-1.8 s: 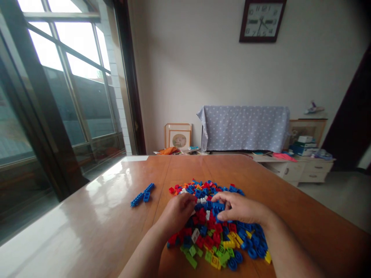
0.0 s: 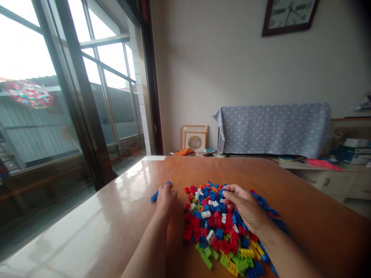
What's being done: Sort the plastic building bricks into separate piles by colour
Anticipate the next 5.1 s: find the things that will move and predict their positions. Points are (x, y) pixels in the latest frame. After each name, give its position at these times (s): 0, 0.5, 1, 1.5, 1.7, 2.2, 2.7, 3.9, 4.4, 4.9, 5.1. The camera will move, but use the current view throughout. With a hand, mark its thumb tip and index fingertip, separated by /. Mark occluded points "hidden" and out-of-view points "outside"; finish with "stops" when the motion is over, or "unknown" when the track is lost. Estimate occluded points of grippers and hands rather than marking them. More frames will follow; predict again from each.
left hand: (174, 191)/(173, 186) (184, 199)/(187, 201) (185, 194)/(186, 193) (212, 208)/(216, 199) (204, 202)/(207, 197) (175, 192)/(178, 190) (179, 196)/(180, 200) (209, 203)/(209, 192) (211, 212)/(216, 193) (205, 210)/(216, 202) (205, 208)/(215, 201)
right hand: (225, 191)/(224, 191) (226, 190)/(225, 191) (224, 191)/(224, 192) (215, 201)/(215, 199) (218, 197)/(216, 197) (225, 190)/(222, 193) (227, 188)/(225, 192) (221, 205)/(214, 188) (223, 207)/(214, 193) (230, 208)/(223, 204) (228, 205)/(220, 199)

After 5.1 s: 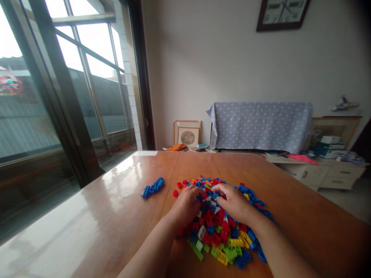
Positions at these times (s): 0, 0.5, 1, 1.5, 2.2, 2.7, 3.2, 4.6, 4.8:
blue building brick: (216, 195) (206, 193) (201, 192) (166, 188) hidden hidden hidden hidden hidden
left hand: (197, 203)/(207, 195) (204, 197)/(207, 191) (200, 196)/(201, 193) (165, 188)/(164, 186) (170, 189)/(173, 187) (176, 188)/(178, 185) (208, 220)/(202, 189) (207, 204)/(214, 197) (206, 204)/(213, 197)
right hand: (219, 198)/(211, 193) (210, 195)/(209, 190) (208, 193)/(207, 193) (212, 190)/(211, 191) (215, 187)/(213, 190) (221, 183)/(218, 185) (224, 205)/(216, 191) (219, 201)/(209, 192) (222, 199)/(212, 192)

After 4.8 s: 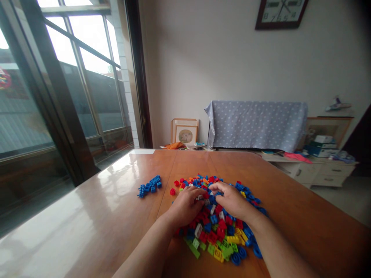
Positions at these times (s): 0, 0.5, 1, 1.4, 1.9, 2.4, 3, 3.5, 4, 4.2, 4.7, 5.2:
blue building brick: hidden hidden (210, 189) (205, 188) (200, 187) (163, 188) hidden hidden hidden hidden hidden hidden
left hand: (203, 202)/(210, 195) (204, 209)/(212, 201) (209, 201)/(208, 188) (207, 193)/(204, 187) (201, 192)/(199, 190) (162, 189)/(161, 186) (167, 189)/(170, 187) (163, 189)/(166, 188) (184, 193)/(188, 192) (192, 200)/(196, 196) (201, 208)/(204, 199) (202, 202)/(203, 198)
right hand: (219, 197)/(209, 190) (213, 201)/(211, 198) (213, 188)/(210, 186) (208, 190)/(204, 184) (206, 188)/(203, 183) (210, 187)/(207, 187) (213, 184)/(210, 185) (213, 184)/(209, 186) (212, 202)/(212, 202) (211, 210)/(212, 207) (217, 195)/(217, 194) (215, 194)/(213, 188)

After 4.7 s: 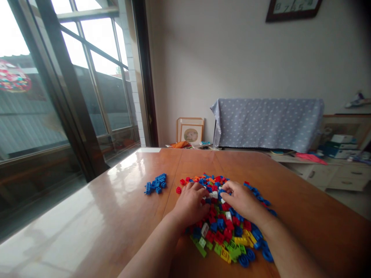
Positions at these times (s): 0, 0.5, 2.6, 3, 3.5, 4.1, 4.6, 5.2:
left hand: (207, 206)/(210, 198) (208, 201)/(210, 197) (160, 181)/(158, 174) (158, 180)/(156, 172) (179, 184)/(182, 182) (183, 194)/(187, 194) (181, 192)/(184, 187) (184, 184)/(186, 184)
right hand: (224, 194)/(223, 193) (222, 193)/(219, 188) (216, 188)/(214, 190) (216, 188)/(214, 190) (223, 181)/(221, 186) (223, 181)/(222, 186) (224, 180)/(222, 185) (225, 187)/(221, 180)

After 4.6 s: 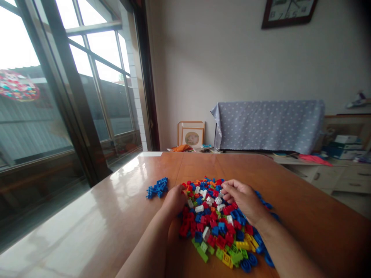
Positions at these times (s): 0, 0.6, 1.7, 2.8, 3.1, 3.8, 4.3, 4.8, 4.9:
handful of red building bricks: hidden hidden hidden (231, 188) (237, 196) (227, 208) (230, 197) (232, 201) (222, 193)
red building brick: hidden hidden hidden (189, 188) (188, 186) (201, 189) (211, 193) stops
left hand: (182, 196)/(186, 191) (185, 188)/(187, 188) (190, 188)/(190, 189) (191, 192)/(191, 192) (196, 188)/(195, 186) (207, 189)/(204, 188) (211, 195)/(208, 191) stops
right hand: (225, 183)/(223, 189) (225, 190)/(221, 184) (229, 213)/(225, 200) (231, 194)/(230, 187) (231, 191)/(231, 186) (226, 213)/(225, 207) (223, 200)/(225, 202) (223, 204)/(225, 204) (221, 190)/(221, 192)

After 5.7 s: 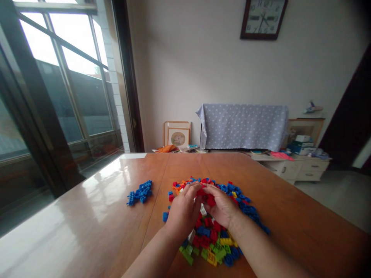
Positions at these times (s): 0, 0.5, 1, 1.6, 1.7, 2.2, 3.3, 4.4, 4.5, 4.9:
handful of red building bricks: (208, 197) (214, 199) (229, 186) (244, 172) (250, 171) hidden hidden (260, 199) stops
left hand: (201, 198)/(206, 188) (207, 206)/(220, 184) (187, 171)/(185, 164) (182, 179)/(182, 175) (180, 178)/(179, 175) (181, 178)/(178, 176) (178, 177)/(175, 176) (194, 190)/(190, 191) (194, 190)/(190, 191) (196, 193)/(191, 191)

